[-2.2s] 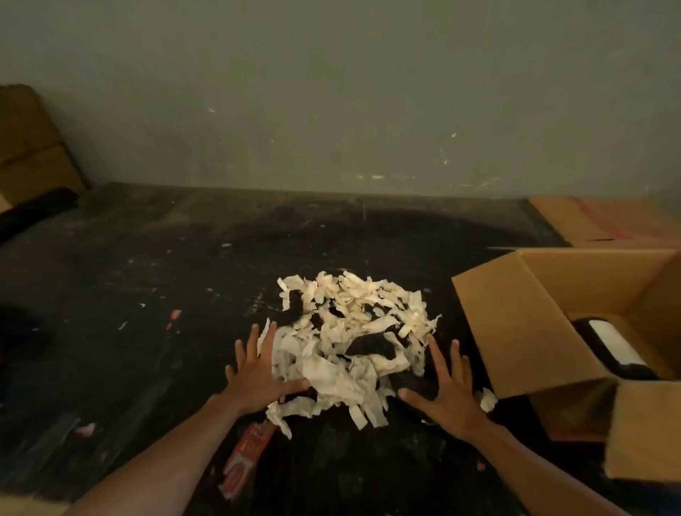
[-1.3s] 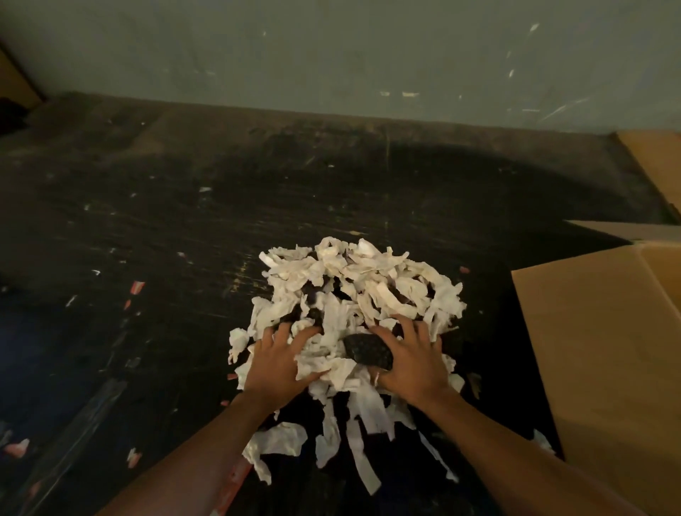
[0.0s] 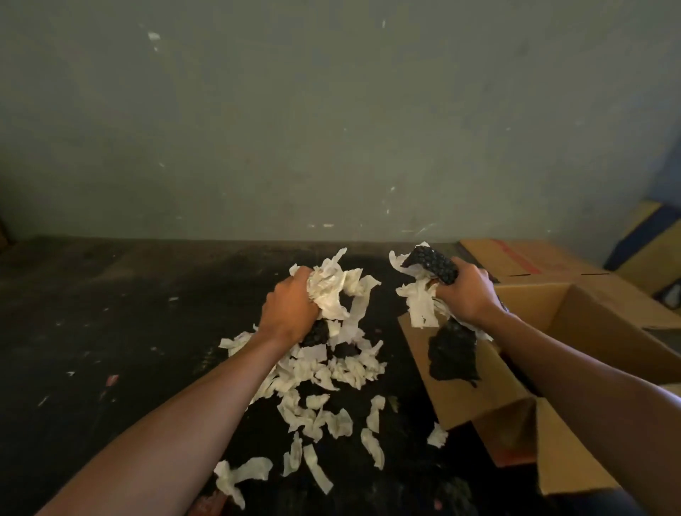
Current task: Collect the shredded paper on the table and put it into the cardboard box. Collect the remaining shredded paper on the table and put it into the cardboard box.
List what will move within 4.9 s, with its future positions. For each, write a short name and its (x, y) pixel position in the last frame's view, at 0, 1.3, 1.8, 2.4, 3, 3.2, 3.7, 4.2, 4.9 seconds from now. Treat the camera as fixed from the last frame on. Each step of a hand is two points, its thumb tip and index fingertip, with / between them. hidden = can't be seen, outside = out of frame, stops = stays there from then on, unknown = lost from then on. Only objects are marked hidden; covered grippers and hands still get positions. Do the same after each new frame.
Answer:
shredded white paper: (338, 293) (495, 338) (486, 365) (485, 374) (301, 369) stops
left hand: (313, 298)/(314, 276) (549, 328)/(499, 312) (549, 370)/(522, 355) (545, 380)/(525, 363) (469, 341)/(462, 323) (407, 406)/(387, 379) outside (293, 477)/(232, 445) (238, 368)/(212, 360)
right hand: (437, 287)/(438, 271) (548, 322)/(536, 307) (543, 357)/(526, 341) (567, 375)/(533, 354) (490, 339)/(472, 318) (457, 377)/(435, 351) (396, 510)/(400, 435) (338, 447)/(357, 390) (346, 337)/(358, 330)

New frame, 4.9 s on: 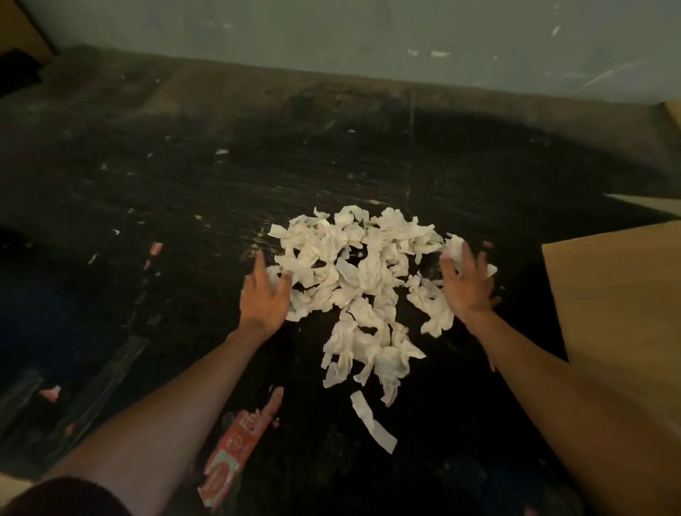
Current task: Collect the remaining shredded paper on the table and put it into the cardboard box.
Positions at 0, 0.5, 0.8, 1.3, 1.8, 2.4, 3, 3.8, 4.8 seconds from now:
shredded white paper: (364, 279) (358, 293) (356, 298) (359, 301) (369, 249) (481, 232) outside outside (655, 330)
left hand: (290, 271)/(260, 252) (330, 293)/(329, 210) (318, 293)/(327, 244) (316, 275)/(312, 253) (295, 235)/(284, 220) (394, 279)/(375, 260) outside outside outside
right hand: (442, 254)/(461, 243) (366, 277)/(380, 203) (356, 298)/(352, 248) (372, 293)/(385, 276) (418, 227)/(422, 247) (679, 224)/outside outside outside outside

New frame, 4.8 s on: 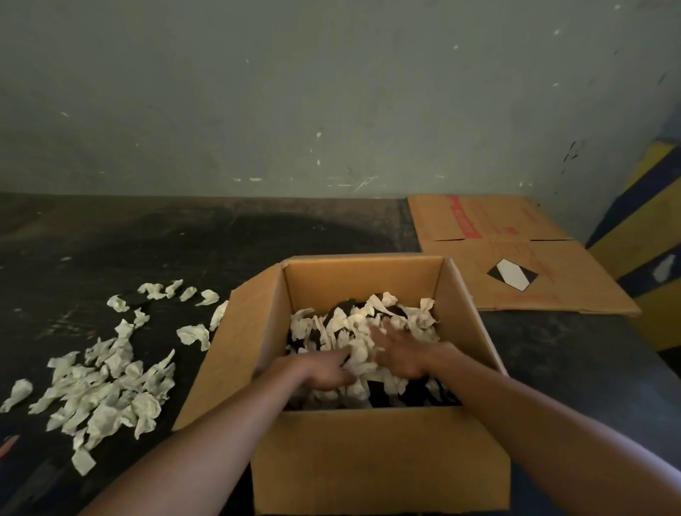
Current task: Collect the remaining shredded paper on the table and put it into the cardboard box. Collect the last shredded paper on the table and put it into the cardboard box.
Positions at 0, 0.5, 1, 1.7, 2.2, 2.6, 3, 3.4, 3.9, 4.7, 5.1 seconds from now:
shredded white paper: (360, 346) (360, 361) (360, 370) (360, 362) (97, 386) (97, 386) (97, 386) (97, 386) (59, 371) (100, 373) (132, 367)
left hand: (355, 375)/(347, 341) (353, 325)/(344, 300) (363, 315)/(352, 291) (364, 362)/(347, 337) (319, 311)/(317, 275) (98, 430)/(85, 378) outside (9, 514)/outside (18, 397)/(25, 378) (88, 317)/(90, 310) (132, 275)/(139, 270)
right hand: (374, 357)/(371, 323) (377, 329)/(380, 301) (377, 314)/(389, 299) (391, 360)/(399, 336) (354, 306)/(366, 278) (159, 398)/(178, 337) outside/(115, 462) (81, 491)/(147, 404) (38, 406)/(85, 354) (150, 320)/(159, 316) (177, 273)/(192, 271)

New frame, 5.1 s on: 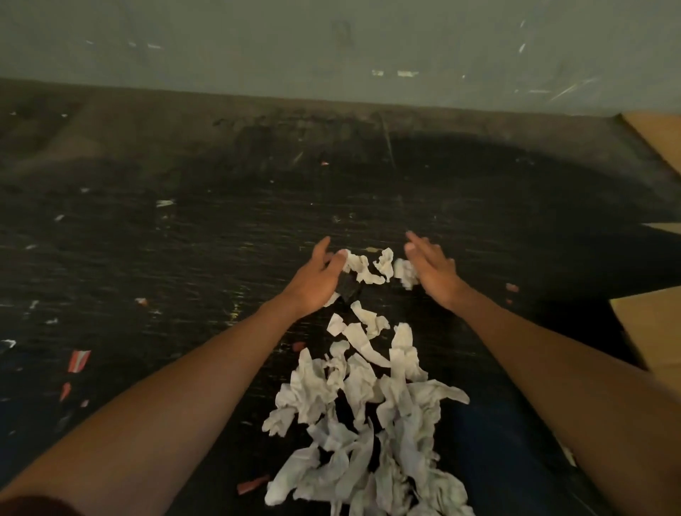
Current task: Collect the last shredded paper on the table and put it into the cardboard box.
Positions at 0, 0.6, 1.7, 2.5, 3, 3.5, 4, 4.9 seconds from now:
shredded white paper: (364, 394) (372, 458) (355, 393) (457, 320) outside outside outside outside
left hand: (345, 249)/(329, 234) (346, 430)/(345, 357) (306, 427)/(303, 402) outside/(389, 509) unknown
right hand: (409, 244)/(406, 235) (403, 436)/(385, 391) (381, 420)/(395, 417) outside unknown

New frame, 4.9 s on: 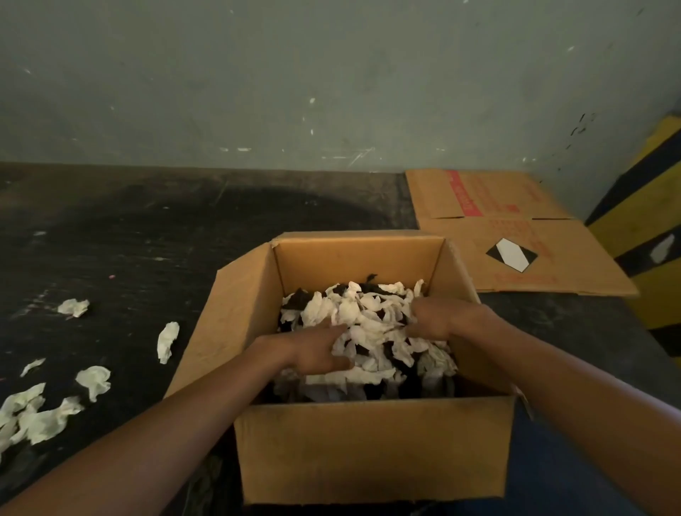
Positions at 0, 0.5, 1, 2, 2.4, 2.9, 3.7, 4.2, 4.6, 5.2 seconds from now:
shredded white paper: (364, 332) (362, 330) (16, 421) (16, 421) (16, 421) (15, 389) (44, 374) (20, 381) (24, 394) (38, 396)
left hand: (355, 361)/(349, 320) (359, 369)/(352, 345) (350, 345)/(350, 340) outside outside (3, 427)/outside outside/(9, 351) (1, 400)/(10, 353) (19, 411)/(39, 361) (7, 391)/(7, 403)
right hand: (402, 331)/(415, 322) (401, 365)/(390, 317) (383, 327)/(384, 301) outside/(52, 451) outside/(99, 439) (16, 415)/(48, 366) (52, 313)/(65, 289) (32, 374)/(53, 341) (12, 415)/(47, 371) (40, 395)/(71, 386)

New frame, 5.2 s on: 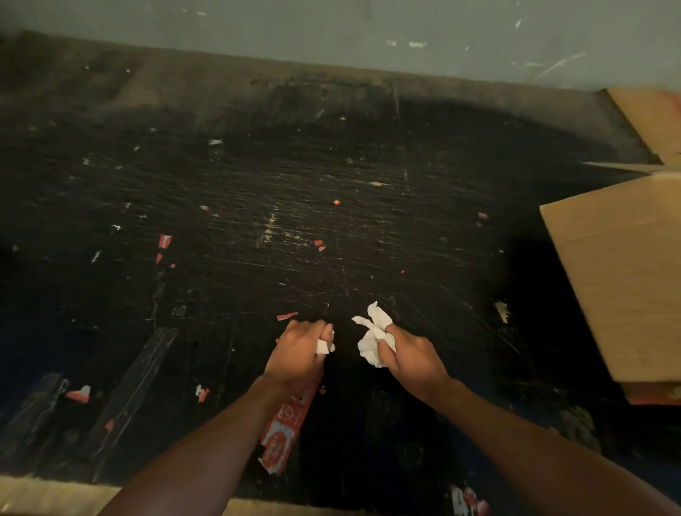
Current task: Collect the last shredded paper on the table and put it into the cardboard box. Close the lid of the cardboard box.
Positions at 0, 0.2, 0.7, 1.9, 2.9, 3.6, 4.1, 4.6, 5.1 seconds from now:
shredded white paper: (372, 338) (405, 341) (511, 354) outside outside outside outside outside outside
left hand: (327, 330)/(326, 342) (318, 318)/(319, 331) (326, 355)/(329, 334) outside outside outside outside outside outside
right hand: (377, 337)/(378, 326) (410, 341)/(408, 334) (514, 359)/(509, 362) outside outside outside outside outside outside

